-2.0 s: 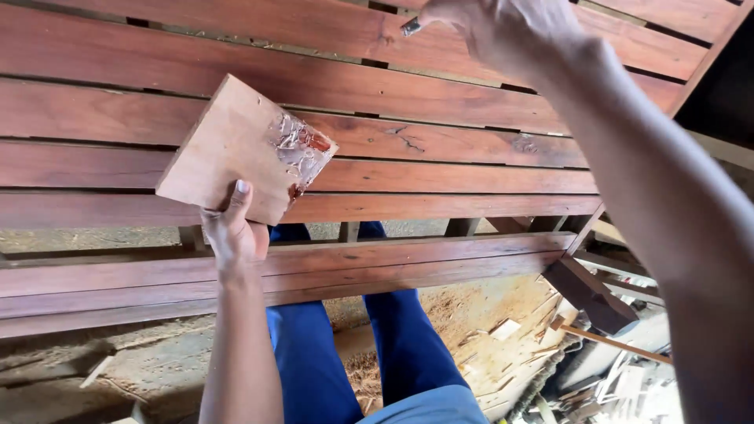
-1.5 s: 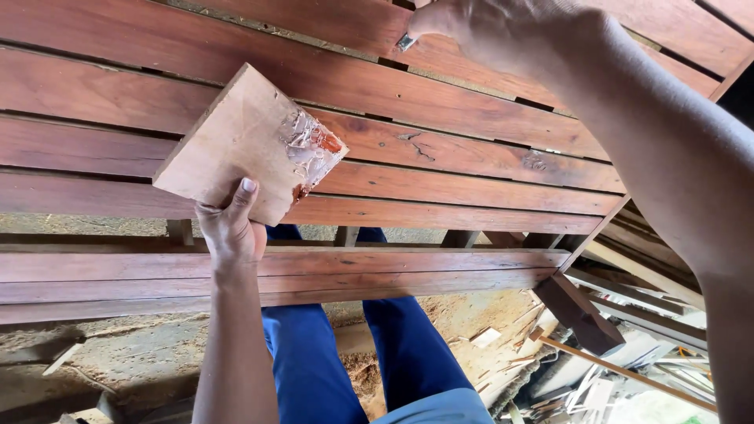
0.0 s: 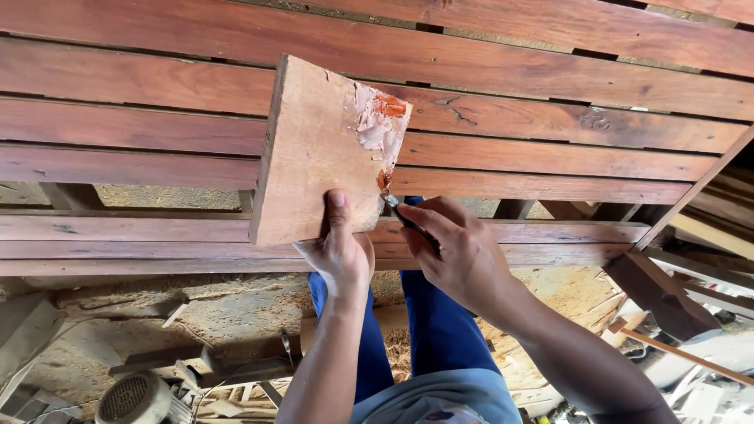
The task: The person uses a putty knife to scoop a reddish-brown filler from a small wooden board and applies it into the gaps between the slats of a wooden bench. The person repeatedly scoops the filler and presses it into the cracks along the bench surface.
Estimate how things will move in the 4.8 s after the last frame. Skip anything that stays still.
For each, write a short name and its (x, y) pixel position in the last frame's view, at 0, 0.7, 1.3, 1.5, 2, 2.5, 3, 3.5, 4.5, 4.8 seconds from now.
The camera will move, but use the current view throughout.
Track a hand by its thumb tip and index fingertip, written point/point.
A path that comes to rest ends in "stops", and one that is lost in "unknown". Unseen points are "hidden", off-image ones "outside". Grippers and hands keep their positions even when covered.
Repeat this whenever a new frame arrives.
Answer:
small wooden board smeared with filler: (326, 151) (354, 161) (325, 160) (328, 163) (332, 167) (332, 160) (336, 171) (313, 152) (300, 154) (313, 149)
narrow putty knife with black handle: (419, 228) (457, 243) (446, 221) (428, 235) (425, 236) (456, 197) (437, 176) (464, 216) (428, 238) (428, 232)
left hand: (340, 188)/(290, 175) (344, 180)/(331, 177) (344, 204)/(321, 195) (343, 204)/(305, 190) (349, 211)/(304, 195) (343, 206)/(306, 187) (350, 217)/(315, 199) (322, 201)/(303, 184) (322, 203)/(258, 190) (330, 196)/(265, 183)
right hand: (409, 226)/(400, 209) (436, 235)/(431, 232) (437, 218)/(426, 212) (415, 228)/(407, 218) (410, 230)/(400, 218) (440, 188)/(430, 175) (424, 174)/(411, 155) (446, 196)/(431, 177) (405, 235)/(393, 224) (409, 228)/(397, 221)

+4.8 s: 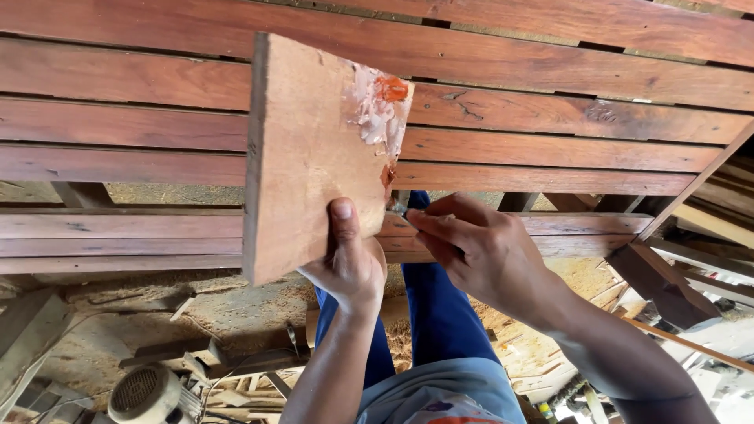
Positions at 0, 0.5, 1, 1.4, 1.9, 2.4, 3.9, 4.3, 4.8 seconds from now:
small wooden board smeared with filler: (324, 153) (328, 147) (321, 156) (317, 158) (315, 140) (323, 155) (318, 111) (297, 92) (296, 90)
narrow putty knife with black handle: (438, 231) (446, 230) (437, 229) (432, 234) (447, 230) (451, 241) (470, 193) (500, 58) (500, 55)
left hand: (342, 199)/(279, 188) (313, 175)/(306, 174) (348, 203)/(273, 198) (339, 211)/(267, 207) (315, 186)/(302, 170) (344, 203)/(288, 193) (322, 154)/(303, 146) (292, 128)/(287, 132) (287, 123)/(280, 109)
right hand: (420, 228)/(408, 221) (427, 221)/(415, 211) (418, 221)/(411, 207) (413, 225)/(400, 218) (425, 217)/(415, 209) (433, 232)/(421, 225) (448, 184)/(430, 181) (475, 52)/(458, 48) (472, 49)/(457, 49)

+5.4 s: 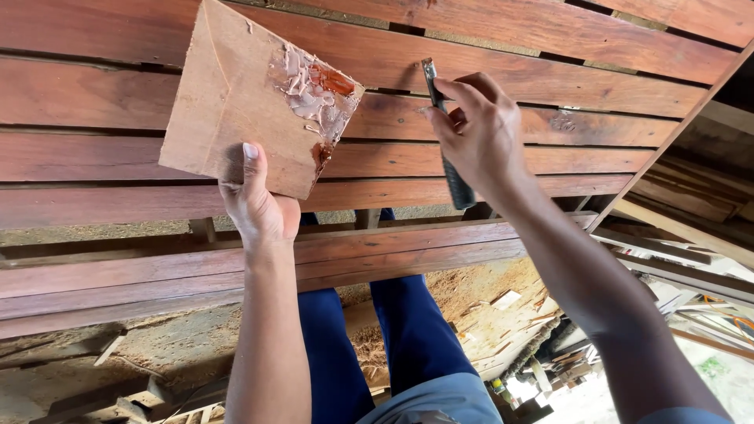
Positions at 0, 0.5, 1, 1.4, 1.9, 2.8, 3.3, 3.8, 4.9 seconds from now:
small wooden board smeared with filler: (257, 106) (255, 103) (252, 105) (245, 125) (246, 132) (245, 133) (255, 129) (299, 185) (265, 250)
narrow putty knife with black handle: (445, 132) (424, 137) (476, 108) (489, 34) (474, 32) (461, 117) (494, 149) (485, 253) (397, 318)
left hand: (253, 147)/(237, 125) (249, 135)/(236, 130) (250, 147)/(257, 170) (259, 151)/(249, 168) (253, 150)/(249, 145) (253, 151)/(243, 143) (259, 155)/(263, 166) (313, 223)/(275, 219) (260, 275)/(254, 253)
right hand: (431, 106)/(440, 81) (416, 111)/(423, 88) (459, 92)/(455, 70) (457, 42)/(442, 59) (454, 33)/(432, 51) (437, 96)/(430, 83) (461, 126)/(451, 108) (469, 243)/(457, 224) (378, 314)/(378, 318)

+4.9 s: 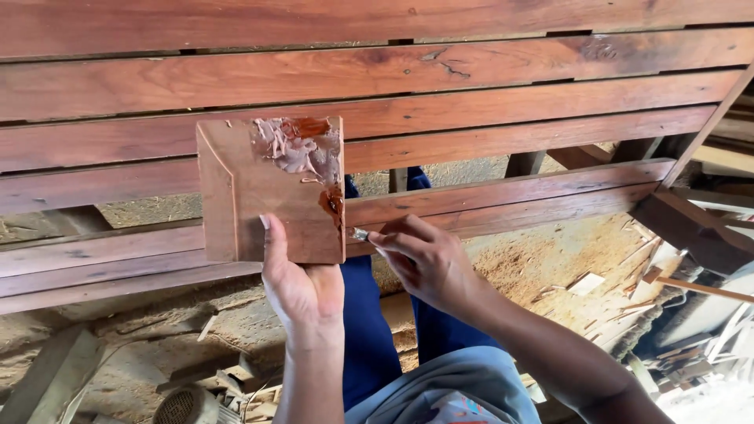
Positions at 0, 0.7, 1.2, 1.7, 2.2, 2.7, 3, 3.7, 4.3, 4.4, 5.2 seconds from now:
small wooden board smeared with filler: (272, 190) (275, 169) (283, 177) (274, 171) (274, 163) (265, 169) (257, 170) (250, 176) (256, 180) (260, 189) (267, 226)
narrow putty knife with black handle: (396, 247) (399, 228) (394, 233) (404, 226) (420, 199) (457, 88) (457, 87) (422, 128) (451, 89) (464, 47) (452, 40)
left hand: (266, 207)/(266, 195) (292, 206)/(273, 198) (284, 201)/(271, 195) (286, 209)/(263, 203) (286, 200)/(256, 195) (276, 200)/(263, 191) (267, 201)/(246, 189) (261, 206)/(239, 193) (268, 211)/(250, 198) (278, 221)/(277, 221) (283, 248)/(267, 237)
right hand: (377, 244)/(376, 247) (383, 221)/(369, 218) (377, 229)/(370, 229) (385, 218)/(372, 216) (403, 188)/(387, 189) (444, 78)/(422, 71) (436, 79)/(421, 71) (409, 102)/(415, 86) (430, 75)/(423, 63) (445, 46)/(428, 46) (406, 65)/(410, 72)

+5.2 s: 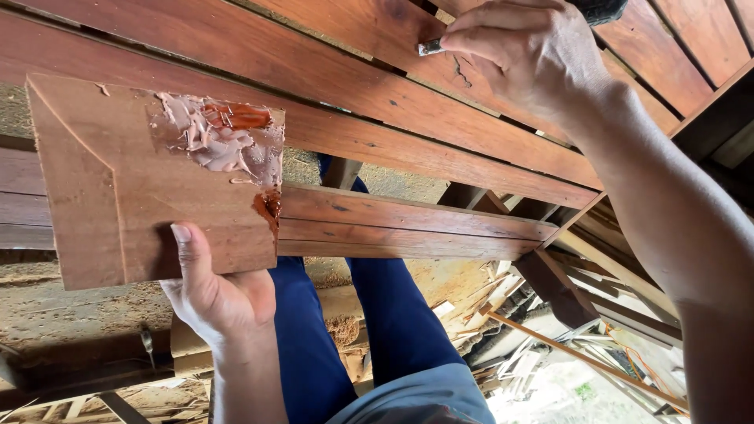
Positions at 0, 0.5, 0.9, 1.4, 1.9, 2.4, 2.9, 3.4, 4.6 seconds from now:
small wooden board smeared with filler: (163, 183) (152, 194) (169, 194) (260, 155) (293, 185) (285, 182) (275, 176) (229, 168) (200, 166)
narrow putty knife with black handle: (512, 27) (480, 111) (471, 121) (420, 265) (430, 269) (447, 262) (421, 261) (459, 138) (411, 168)
left hand: (185, 229)/(154, 201) (173, 238)/(137, 211) (187, 237)/(158, 213) (285, 224)/(238, 215) (297, 224)/(270, 211) (280, 223)/(255, 205) (280, 217)/(253, 206) (240, 216)/(222, 198) (208, 203)/(166, 184)
right hand: (444, 32)/(442, 44) (451, 87)/(450, 58) (447, 84)/(440, 76) (401, 259)/(390, 240) (408, 261)/(403, 260) (425, 256)/(416, 251) (407, 252)/(392, 252) (447, 119)/(430, 108) (401, 141)/(408, 118)

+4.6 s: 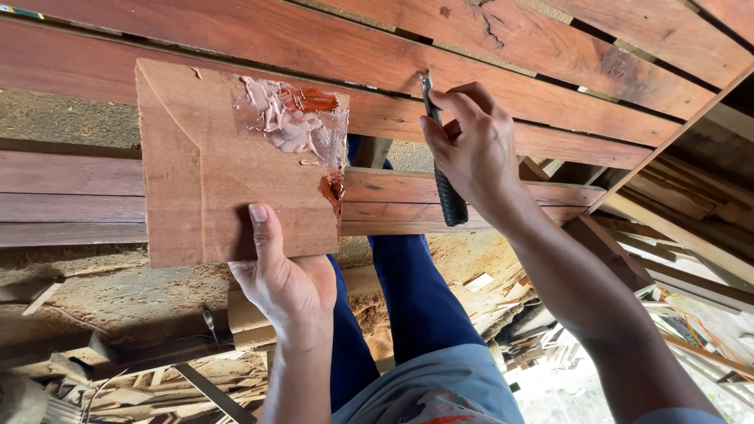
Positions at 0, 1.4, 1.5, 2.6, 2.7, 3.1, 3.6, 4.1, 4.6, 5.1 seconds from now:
small wooden board smeared with filler: (242, 165) (310, 170) (312, 172) (377, 177) (383, 181) (383, 166) (329, 203) (268, 201) (229, 205) (212, 214)
narrow putty knife with black handle: (441, 146) (449, 249) (455, 253) (508, 235) (507, 236) (527, 248) (467, 283) (428, 287) (462, 162) (455, 150)
left hand: (253, 198)/(214, 183) (335, 223)/(277, 225) (341, 227)/(291, 227) (397, 215)/(343, 209) (401, 221)/(347, 218) (392, 213)/(353, 193) (323, 239)/(302, 224) (282, 257)/(247, 247) (245, 254)/(248, 251) (229, 263)/(217, 244)
right hand: (429, 119)/(434, 95) (435, 242)/(421, 232) (441, 243)/(429, 237) (488, 224)/(480, 212) (487, 228)/(478, 215) (500, 245)/(494, 226) (435, 271)/(432, 272) (402, 277)/(389, 276) (442, 148)/(428, 141) (433, 137)/(416, 131)

